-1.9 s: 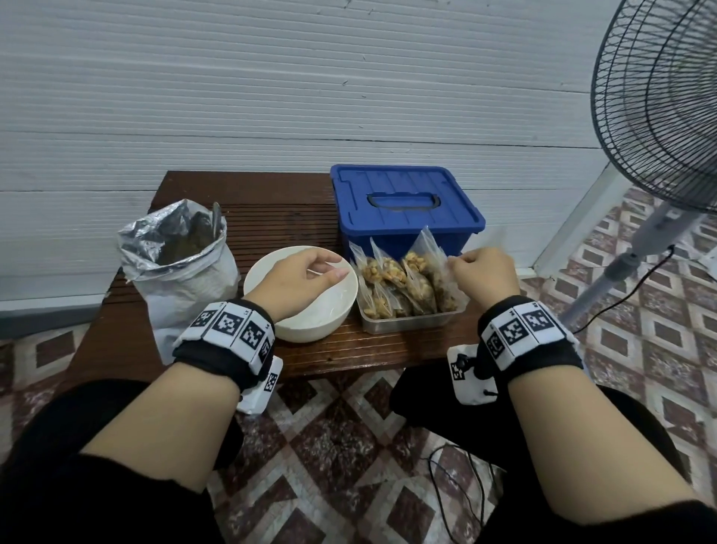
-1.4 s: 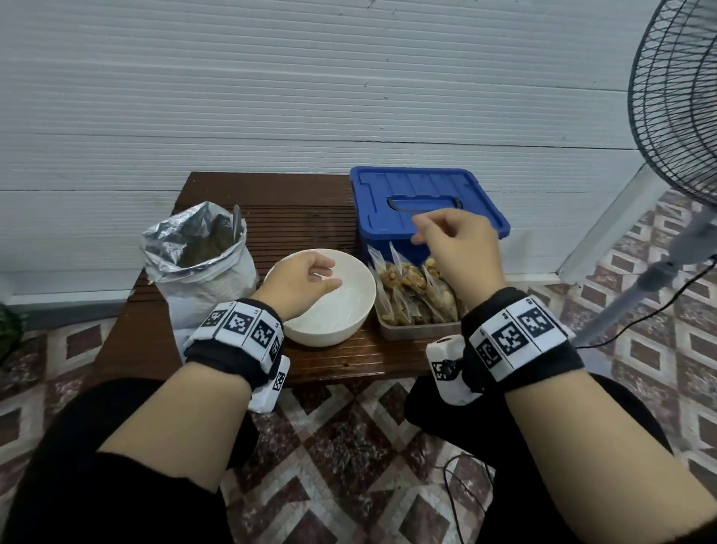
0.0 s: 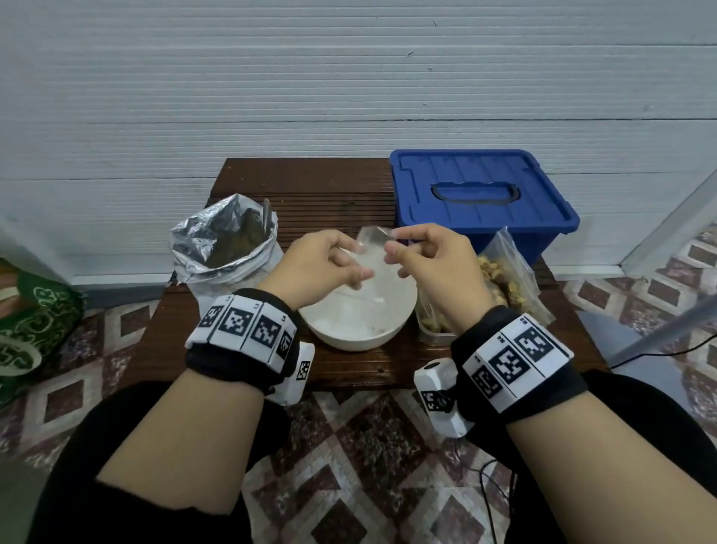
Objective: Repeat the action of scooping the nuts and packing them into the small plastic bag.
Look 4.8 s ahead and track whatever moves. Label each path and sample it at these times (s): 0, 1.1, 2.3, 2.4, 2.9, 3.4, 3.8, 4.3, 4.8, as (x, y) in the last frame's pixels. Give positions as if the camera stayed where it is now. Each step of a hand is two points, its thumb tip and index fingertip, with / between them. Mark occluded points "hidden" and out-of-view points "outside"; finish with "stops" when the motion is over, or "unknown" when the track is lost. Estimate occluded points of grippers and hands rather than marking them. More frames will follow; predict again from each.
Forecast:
small clear plastic zip bag: (374, 260) (394, 266) (212, 190) (189, 199) (185, 224) (108, 193) (165, 228) (180, 209) (152, 222)
metal spoon: (267, 218) (267, 218) (267, 218) (267, 218) (243, 226) (265, 219) (287, 178) (210, 154) (249, 198)
left hand: (376, 274)/(366, 254) (401, 308)/(403, 236) (242, 163)/(214, 142) (215, 175)/(195, 158) (198, 199)/(190, 191) (145, 197)/(105, 162) (199, 248)/(176, 212) (219, 218)/(195, 206) (183, 220)/(162, 212)
right hand: (386, 244)/(390, 236) (385, 267)/(407, 225) (292, 198)/(294, 202) (263, 202)/(273, 199) (235, 212)/(249, 237) (310, 164)/(292, 188) (331, 130)/(325, 143) (227, 87)/(212, 108) (277, 126)/(262, 140)

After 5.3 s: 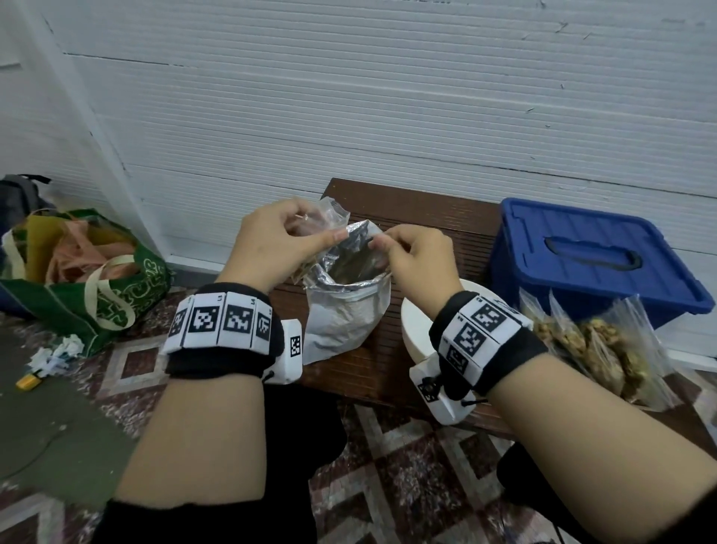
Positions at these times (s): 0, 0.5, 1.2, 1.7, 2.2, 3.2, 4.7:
small clear plastic zip bag: (318, 228) (319, 227) (346, 229) (330, 211) (330, 226) (318, 219) (323, 224)
metal spoon: (367, 249) (402, 239) (402, 199) (402, 160) (361, 240) (411, 230) (392, 250)
left hand: (348, 233)/(328, 218) (346, 241)/(332, 223) (374, 251)/(355, 214) (358, 219)/(337, 213) (363, 232)/(344, 229) (345, 223)/(331, 213) (352, 205)/(340, 203)
right hand: (377, 237)/(371, 253) (462, 200)/(443, 222) (465, 148)/(448, 171) (483, 96)/(459, 104) (366, 230)/(360, 236) (472, 195)/(452, 211) (407, 214)/(403, 232)

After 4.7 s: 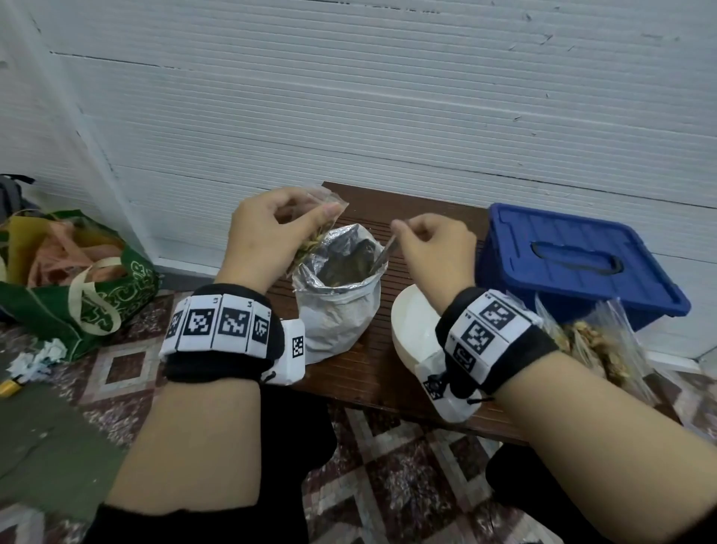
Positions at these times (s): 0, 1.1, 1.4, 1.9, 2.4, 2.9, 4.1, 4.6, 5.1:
small clear plastic zip bag: (314, 228) (512, 293) (538, 310) (546, 316) (625, 318) (564, 339) (552, 334) (556, 335) hidden
left hand: (342, 209)/(330, 208) (523, 304)/(517, 245) (523, 346)/(530, 309) (544, 349)/(537, 313) (534, 336)/(526, 314) (537, 348)/(530, 322) (522, 336)/(512, 314) (512, 325)/(503, 308) (446, 362)/(441, 318)
right hand: (396, 219)/(393, 236) (535, 259)/(541, 290) (558, 284)/(562, 306) (553, 302)/(560, 319) (640, 295)/(647, 323) (571, 323)/(575, 338) (563, 325)/(568, 307) (548, 325)/(572, 304) (526, 305)/(544, 284)

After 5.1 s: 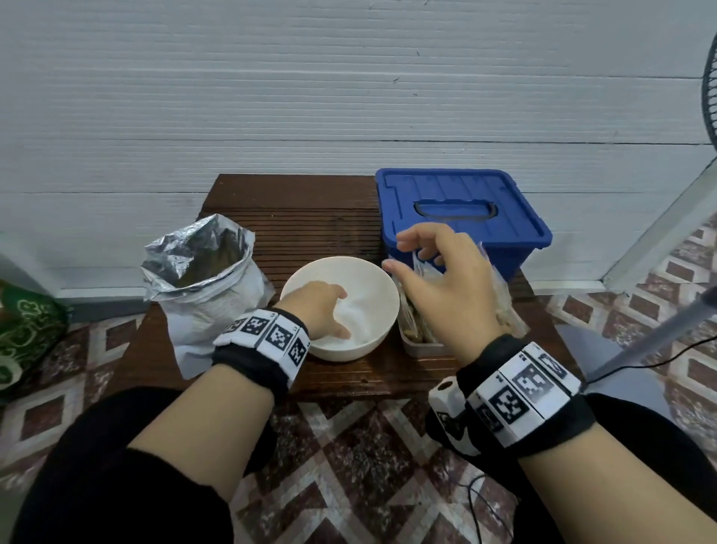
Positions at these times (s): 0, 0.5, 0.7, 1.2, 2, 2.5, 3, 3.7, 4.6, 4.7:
small clear plastic zip bag: (353, 320) (348, 318) (352, 287) (338, 252) (355, 278) (353, 275) (354, 268) (134, 194) (91, 260) (90, 263)
metal spoon: (243, 242) (243, 242) (243, 242) (243, 242) (243, 242) (243, 242) (243, 242) (243, 242) (214, 259) (212, 255)
left hand: (349, 335)/(344, 293) (351, 337)/(338, 313) (357, 303)/(341, 293) (352, 244)/(347, 271) (366, 303)/(367, 259) (374, 306)/(365, 260) (379, 293)/(362, 254) (202, 193)/(151, 169) (170, 237)/(157, 228) (170, 235)/(155, 228)
right hand: (385, 266)/(398, 241) (379, 259)/(389, 241) (378, 259)/(379, 246) (355, 274)/(359, 264) (371, 269)/(367, 285) (367, 254)/(360, 259) (383, 238)/(360, 253) (272, 228)/(280, 226) (206, 256)/(211, 267) (206, 247)/(209, 263)

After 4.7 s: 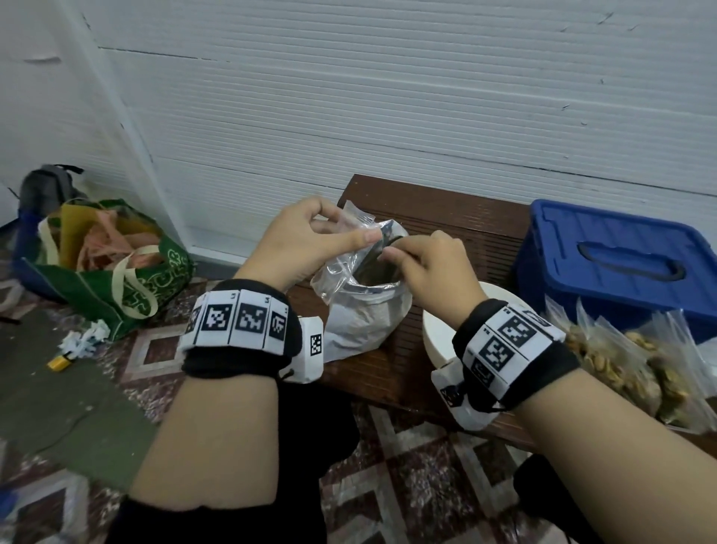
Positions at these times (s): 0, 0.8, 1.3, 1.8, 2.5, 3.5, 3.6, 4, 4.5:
small clear plastic zip bag: (342, 254) (343, 234) (366, 236) (343, 209) (345, 218) (350, 229) (357, 232) (363, 231) (346, 219)
metal spoon: (381, 257) (440, 210) (420, 207) (431, 160) (378, 257) (438, 201) (426, 206) (409, 196) (433, 200)
left hand: (385, 237)/(356, 225) (370, 258)/(353, 225) (389, 260)/(373, 232) (372, 218)/(354, 213) (373, 227)/(354, 224) (376, 248)/(362, 226) (382, 253)/(366, 227) (395, 247)/(376, 230) (366, 217)/(351, 221)
right hand: (384, 250)/(379, 264) (511, 160)/(487, 177) (477, 155)/(453, 178) (510, 102)/(483, 112) (379, 251)/(378, 263) (507, 144)/(483, 165) (491, 148)/(467, 167) (461, 144)/(440, 167) (503, 141)/(476, 152)

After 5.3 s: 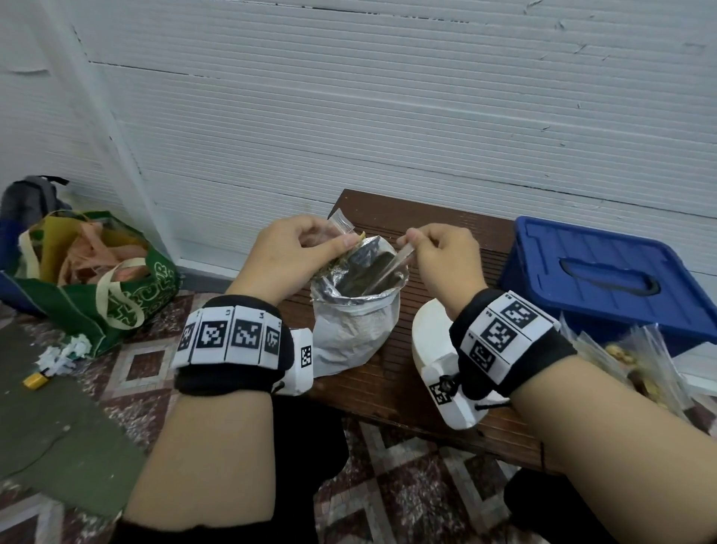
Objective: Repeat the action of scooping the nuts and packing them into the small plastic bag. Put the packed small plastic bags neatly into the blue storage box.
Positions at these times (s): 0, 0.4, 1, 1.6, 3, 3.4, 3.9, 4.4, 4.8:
small clear plastic zip bag: (334, 238) (334, 233) (347, 258) (342, 237) (442, 253) (483, 295) (498, 316) (541, 349) (568, 365)
metal spoon: (387, 271) (416, 245) (411, 224) (409, 190) (498, 270) (497, 357) (496, 381) (528, 392) (528, 392)
left hand: (358, 238)/(346, 240) (357, 240)/(343, 238) (375, 274)/(360, 251) (365, 248)/(348, 241) (463, 239)/(450, 221) (505, 289)/(502, 270) (522, 310)/(513, 296) (555, 336)/(569, 331) (552, 379)/(584, 335)
right hand: (411, 231)/(396, 247) (473, 199)/(451, 213) (466, 176)/(444, 194) (477, 132)/(453, 139) (569, 241)/(547, 252) (538, 351)/(532, 357) (529, 378)/(538, 389) (591, 323)/(562, 347) (592, 337)/(576, 345)

